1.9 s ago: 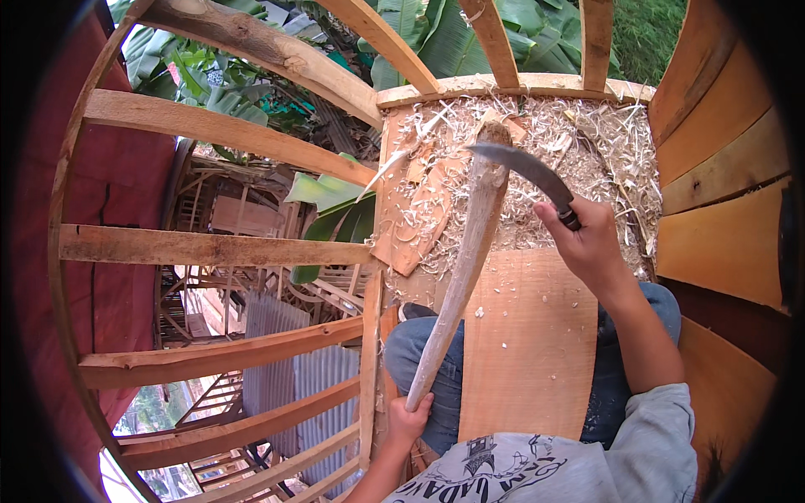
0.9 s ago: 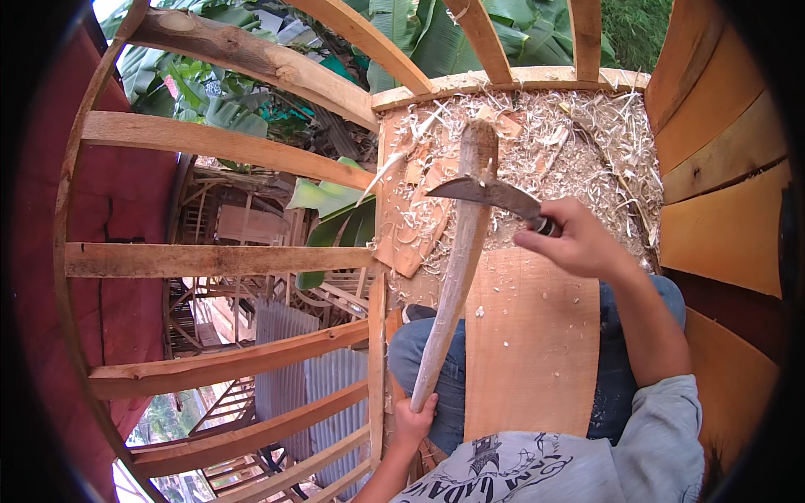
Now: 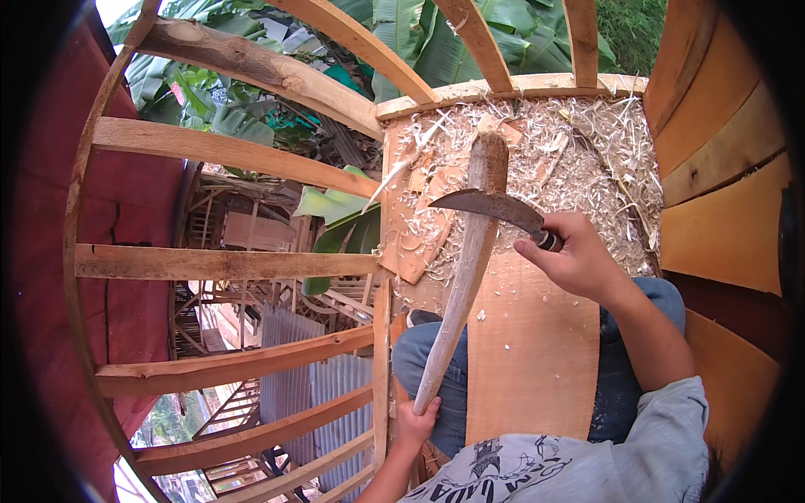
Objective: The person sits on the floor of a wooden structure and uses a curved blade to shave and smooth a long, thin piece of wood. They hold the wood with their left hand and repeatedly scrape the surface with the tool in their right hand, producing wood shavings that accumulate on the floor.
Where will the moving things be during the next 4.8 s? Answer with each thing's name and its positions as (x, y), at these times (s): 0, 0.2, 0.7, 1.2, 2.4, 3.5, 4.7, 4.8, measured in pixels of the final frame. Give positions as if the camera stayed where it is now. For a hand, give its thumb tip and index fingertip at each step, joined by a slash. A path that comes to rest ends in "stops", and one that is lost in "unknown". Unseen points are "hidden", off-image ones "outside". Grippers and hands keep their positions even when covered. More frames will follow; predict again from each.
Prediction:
long thin wooden stick: (468, 277) (470, 275) (464, 275) (458, 281) (459, 276) (482, 268) (464, 337) (463, 340)
curved knife with wooden handle: (506, 207) (508, 207) (506, 204) (483, 254) (502, 198) (556, 161) (592, 169) (591, 171)
right hand: (518, 247)/(533, 248) (524, 235)/(535, 236) (522, 240)/(531, 247) (496, 291)/(508, 292) (515, 240)/(523, 232) (566, 212)/(566, 187) (599, 213)/(597, 201) (598, 215)/(596, 203)

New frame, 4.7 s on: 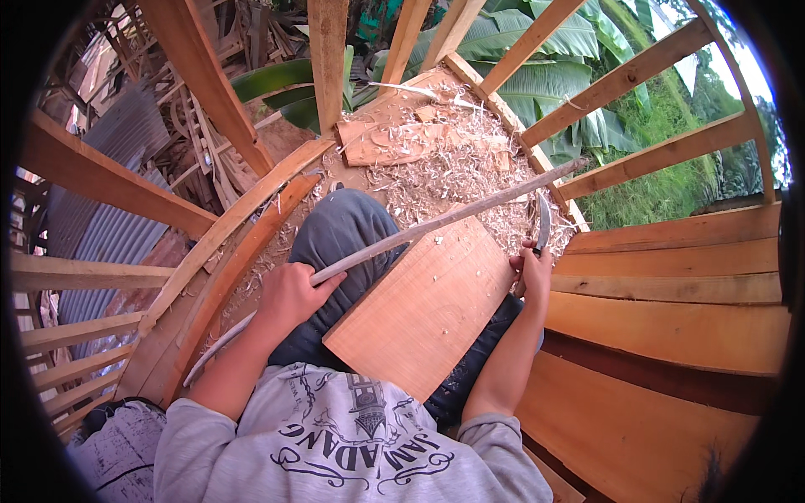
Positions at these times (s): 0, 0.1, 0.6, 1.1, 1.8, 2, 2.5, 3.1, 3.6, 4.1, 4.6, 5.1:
long thin wooden stick: (400, 238) (399, 239) (406, 232) (406, 205) (389, 200) (398, 195) (387, 207) (387, 196) (405, 203) (394, 192) (388, 195) (394, 198)
curved knife with wooden handle: (545, 226) (543, 226) (546, 248) (426, 235) (517, 214) (460, 228) (461, 208) (426, 224) (437, 222) (431, 217) (422, 227) (437, 219)
left hand: (343, 279)/(312, 289) (342, 279)/(312, 290) (333, 291)/(302, 296) (338, 273)/(309, 290) (322, 277)/(299, 297) (327, 272)/(299, 296) (321, 275)/(298, 299) (317, 267)/(295, 293) (321, 268)/(301, 295) (318, 262)/(297, 293) stops
right hand: (525, 249)/(527, 243) (524, 249)/(526, 244) (533, 244)/(530, 240) (430, 249)/(442, 265) (511, 222)/(503, 252) (463, 237)/(468, 265) (460, 223)/(469, 249) (429, 237)/(444, 257) (439, 232)/(458, 254) (433, 237)/(443, 257) (431, 242)/(440, 260) (443, 233)/(453, 251)

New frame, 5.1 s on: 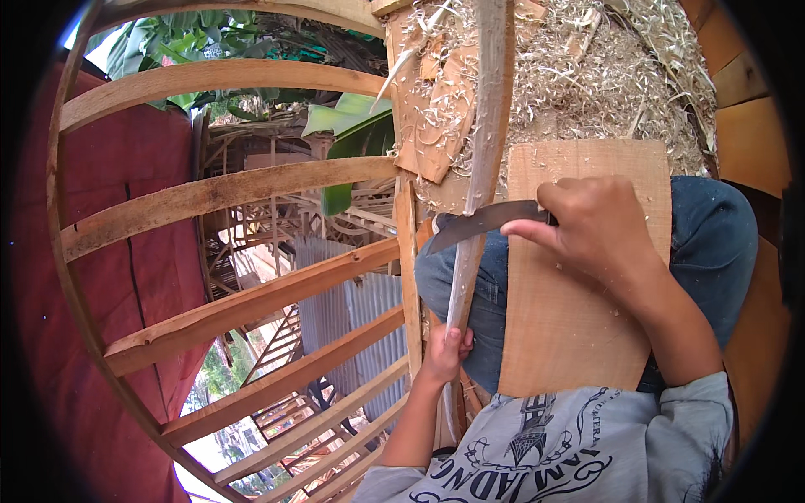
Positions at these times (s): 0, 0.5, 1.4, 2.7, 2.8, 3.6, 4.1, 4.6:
long thin wooden stick: (482, 189) (486, 183) (481, 172) (480, 178) (477, 171) (481, 167) (489, 162) (479, 168)
curved knife with wooden handle: (501, 214) (499, 218) (502, 191) (501, 210) (495, 205) (488, 249) (509, 175) (486, 270)
right hand: (513, 231)/(561, 217) (514, 241)/(559, 230) (513, 215)/(561, 216) (554, 262)/(555, 241) (546, 249)/(550, 223) (543, 270)/(555, 261) (551, 232)/(562, 231) (547, 251)/(559, 254)

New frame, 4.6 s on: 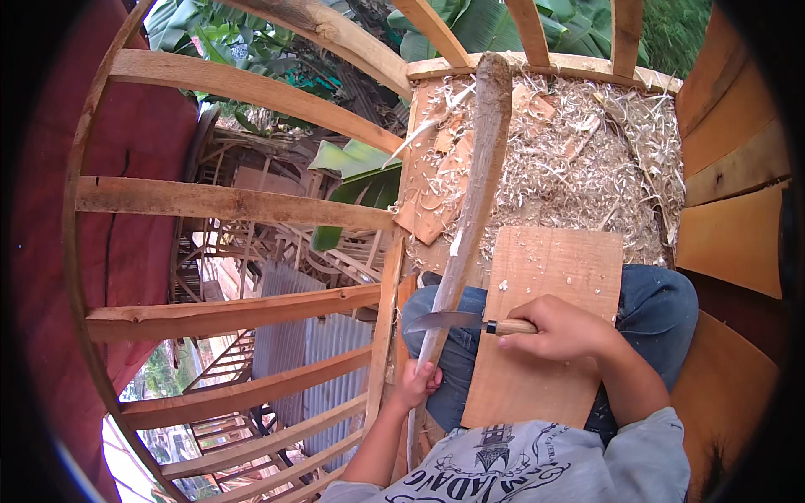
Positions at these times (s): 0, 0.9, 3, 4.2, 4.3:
long thin wooden stick: (467, 239) (459, 235) (525, 242) stops
curved knife with wooden handle: (465, 321) (476, 318) (624, 131) (615, 153) (608, 151)
right hand: (514, 311)/(523, 315) (523, 318)/(539, 321) (616, 187)/(610, 188) (602, 201)/(603, 217) (597, 200)/(601, 217)

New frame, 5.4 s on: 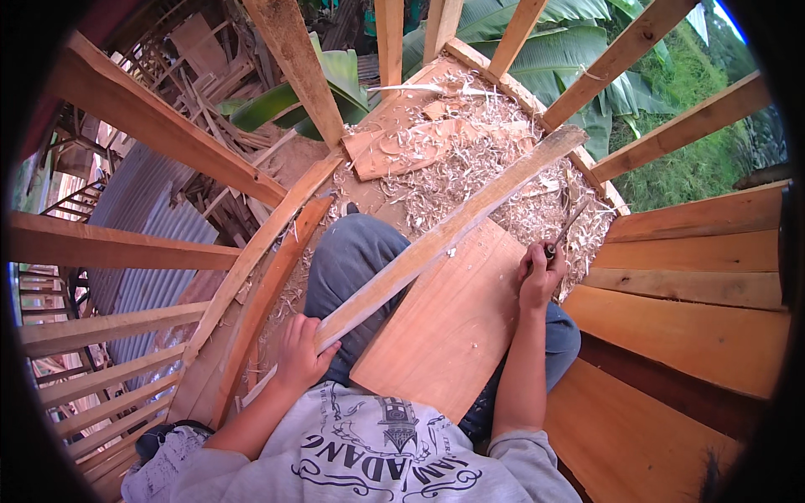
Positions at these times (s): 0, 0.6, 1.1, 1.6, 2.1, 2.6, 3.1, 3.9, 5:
long thin wooden stick: (421, 253) (396, 189) (415, 155) (415, 148) (411, 143) (387, 136) (419, 198) (419, 227) (427, 237)
curved knife with wooden handle: (565, 228) (554, 228) (535, 227) (529, 223) (523, 225) (509, 220) (498, 227) (466, 232) (445, 243)
left hand: (338, 344)/(319, 325) (351, 297)/(319, 277) (365, 273)/(339, 258) (364, 272)/(339, 257) (350, 267)/(338, 254) (325, 259)/(321, 267) (329, 328)/(316, 318) (331, 334)/(310, 329) (315, 335)/(303, 332)
right hand: (538, 245)/(537, 250) (542, 244)/(527, 257) (528, 241)/(518, 256) (524, 240)/(514, 256) (518, 240)/(512, 254) (507, 238)/(509, 252) (501, 245)/(505, 261) (472, 246)/(494, 268) (454, 254)/(489, 274)

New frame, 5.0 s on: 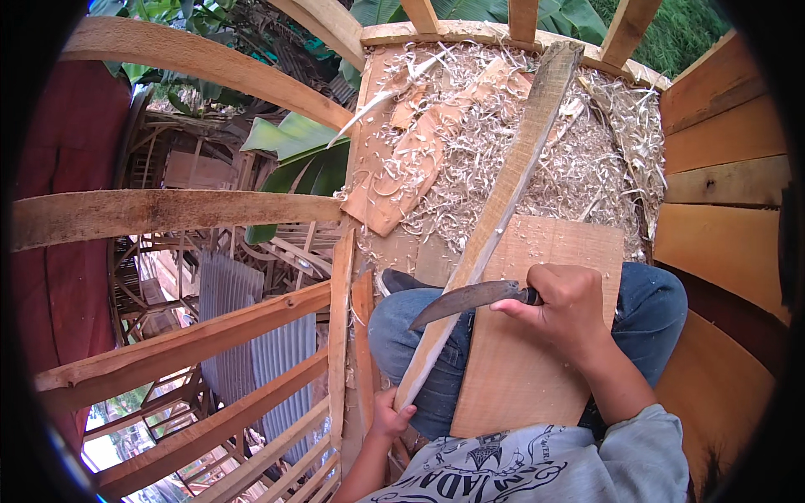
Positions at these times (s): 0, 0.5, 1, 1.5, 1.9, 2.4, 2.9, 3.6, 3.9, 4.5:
long thin wooden stick: (483, 241) (484, 238) (485, 232) (473, 229) (471, 225) (486, 234) (495, 235) (492, 232) (492, 231) (478, 233)
curved knife with wooden handle: (481, 294) (505, 260) (552, 243) (634, 169) (513, 229) (484, 317) (551, 209) (510, 262) (527, 247) (500, 286)
right hand: (495, 305)/(547, 299) (522, 273)/(575, 273) (559, 262)/(598, 270) (629, 194)/(642, 225) (525, 244)/(572, 252) (501, 329)/(551, 317) (559, 223)/(603, 238) (518, 281)/(575, 275) (536, 261)/(593, 263) (518, 298)/(569, 296)

